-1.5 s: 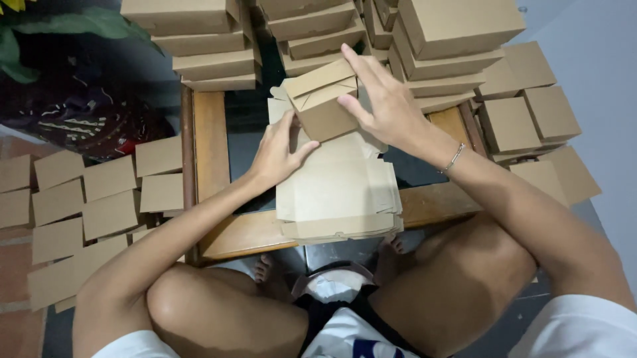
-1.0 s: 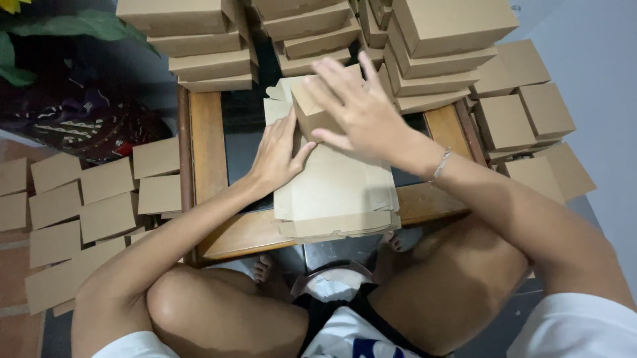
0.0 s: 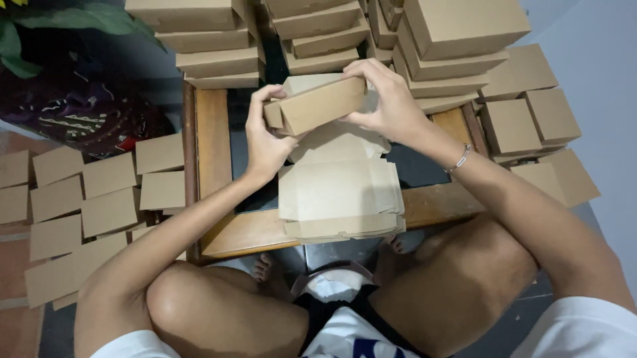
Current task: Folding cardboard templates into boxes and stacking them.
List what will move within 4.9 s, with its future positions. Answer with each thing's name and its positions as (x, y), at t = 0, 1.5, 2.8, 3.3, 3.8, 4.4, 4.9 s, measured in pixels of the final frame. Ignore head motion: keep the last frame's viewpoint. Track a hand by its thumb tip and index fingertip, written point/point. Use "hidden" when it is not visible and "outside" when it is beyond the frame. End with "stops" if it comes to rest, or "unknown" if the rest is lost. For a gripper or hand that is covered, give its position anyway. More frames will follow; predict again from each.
folded brown cardboard box: (317, 104) (310, 74) outside outside stops
flat die-cut cardboard template: (336, 167) (336, 167) (336, 167) (336, 167) (338, 154) (334, 154) (332, 156)
left hand: (310, 125)/(280, 90) (273, 116)/(278, 74) outside (424, 38)/outside (337, 105)/(338, 80) (298, 112)/(270, 82) (304, 112)/(262, 92)
right hand: (340, 118)/(344, 80) (349, 117)/(370, 33) outside (582, 2)/outside (353, 118)/(350, 84) (352, 134)/(375, 87) (349, 124)/(367, 85)

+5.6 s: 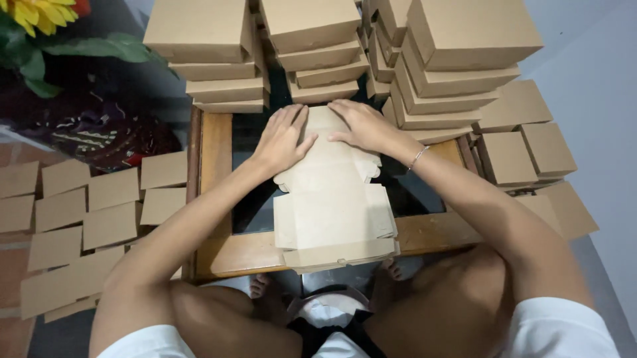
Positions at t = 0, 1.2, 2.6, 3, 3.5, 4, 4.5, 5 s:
left hand: (317, 137)/(307, 108) (315, 135)/(312, 103) (289, 131)/(302, 130) (292, 139)/(299, 138) (339, 178)/(325, 135) (366, 207)/(364, 150) (361, 210)/(359, 158) (363, 210)/(355, 166)
right hand: (327, 137)/(328, 104) (328, 138)/(330, 103) (353, 125)/(344, 128) (353, 134)/(345, 132) (367, 147)/(344, 134) (365, 137)/(349, 131) (346, 136)/(331, 139) (314, 140)/(297, 138)

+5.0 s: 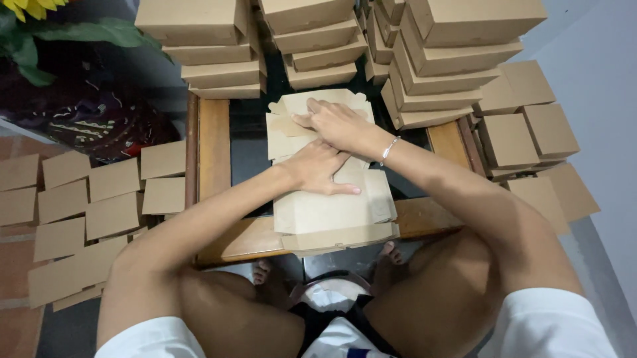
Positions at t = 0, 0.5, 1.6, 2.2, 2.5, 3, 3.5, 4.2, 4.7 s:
flat die-cut cardboard template: (328, 171) (328, 172) (329, 171) (328, 170) (327, 170) (327, 163) (326, 143) (325, 131) (326, 135)
left hand: (362, 195)/(354, 151) (365, 191)/(351, 159) (310, 136)/(313, 119) (300, 137)/(296, 116) (297, 132)/(298, 120) (287, 104)/(289, 107) (292, 60)/(288, 67) (285, 72)/(286, 86) (235, 49)/(269, 94)
right hand: (312, 125)/(296, 123) (310, 123)/(290, 122) (362, 121)/(345, 114) (363, 120)/(363, 119) (363, 121)/(364, 127) (348, 112)/(356, 118) (325, 140)/(337, 142) (319, 167)/(311, 135) (319, 170)/(311, 133)

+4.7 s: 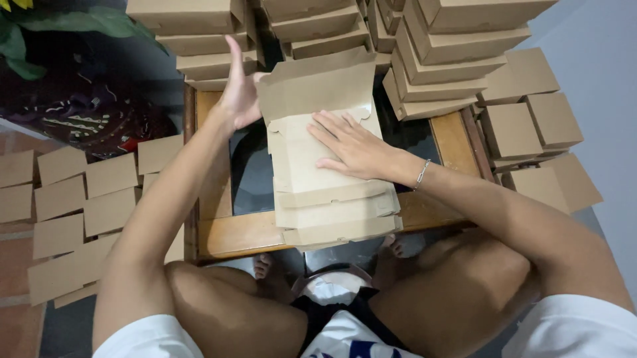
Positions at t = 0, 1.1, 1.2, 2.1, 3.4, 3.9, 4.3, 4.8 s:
flat die-cut cardboard template: (324, 129) (328, 149) (328, 149) (330, 146) (328, 150) stops
left hand: (229, 41)/(265, 88) (329, 109)/(348, 99) (329, 105)/(345, 99) (348, 128)/(357, 108) (338, 139)/(346, 101) (340, 139)/(338, 94) (329, 141)/(322, 92) (310, 144)/(301, 96)
right hand: (317, 166)/(308, 128) (315, 164)/(311, 138) (316, 166)/(309, 135) (330, 164)/(323, 142) (302, 169)/(290, 122) (312, 155)/(312, 103) (328, 150)/(330, 105) (331, 151)/(340, 105)

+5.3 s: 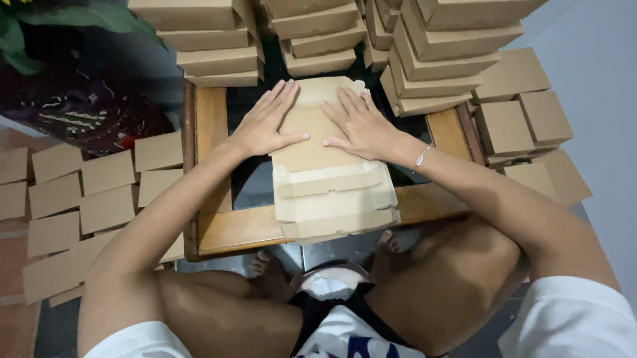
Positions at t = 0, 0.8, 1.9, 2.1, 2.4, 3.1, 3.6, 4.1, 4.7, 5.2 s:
flat die-cut cardboard template: (324, 147) (325, 146) (324, 147) (324, 147) (323, 146) (326, 149) (323, 131) (322, 131) (321, 118) (324, 118)
left hand: (310, 140)/(298, 87) (306, 139)/(297, 86) (308, 139)/(300, 93) (310, 141)/(301, 99) (325, 180)/(311, 110) (316, 139)/(321, 91) (307, 101)/(291, 51) (279, 113)/(287, 69) (273, 63)/(282, 66) (228, 45)/(293, 63)
right hand: (322, 146)/(321, 103) (291, 146)/(285, 113) (332, 136)/(335, 102) (334, 136)/(343, 102) (333, 136)/(353, 107) (352, 108)/(357, 98) (336, 166)/(329, 133) (330, 154)/(337, 115) (324, 158)/(317, 124) (322, 167)/(313, 124)

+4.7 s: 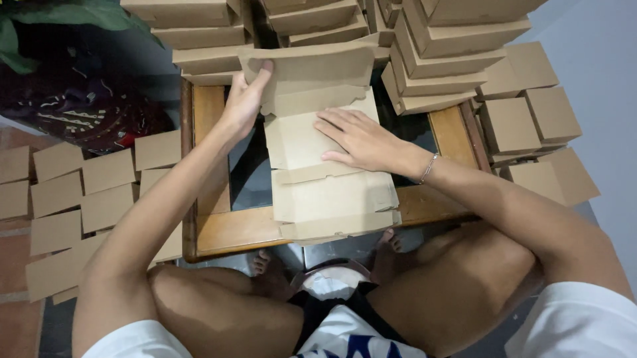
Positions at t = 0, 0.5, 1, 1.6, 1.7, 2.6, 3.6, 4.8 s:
flat die-cut cardboard template: (318, 117) (321, 118) (324, 133) (328, 148) (328, 148) (324, 154) stops
left hand: (269, 62)/(279, 65) (220, 44)/(289, 62) (323, 86)/(336, 97) (326, 119)/(344, 111) (326, 122)/(343, 113) (329, 139)/(334, 109) (313, 142)/(306, 86) (306, 143)/(299, 84)
right hand: (322, 159)/(315, 124) (321, 168)/(311, 124) (316, 172)/(320, 157) (333, 177)/(326, 148) (306, 201)/(303, 179) (311, 156)/(303, 107) (329, 150)/(327, 106) (289, 151)/(281, 115)

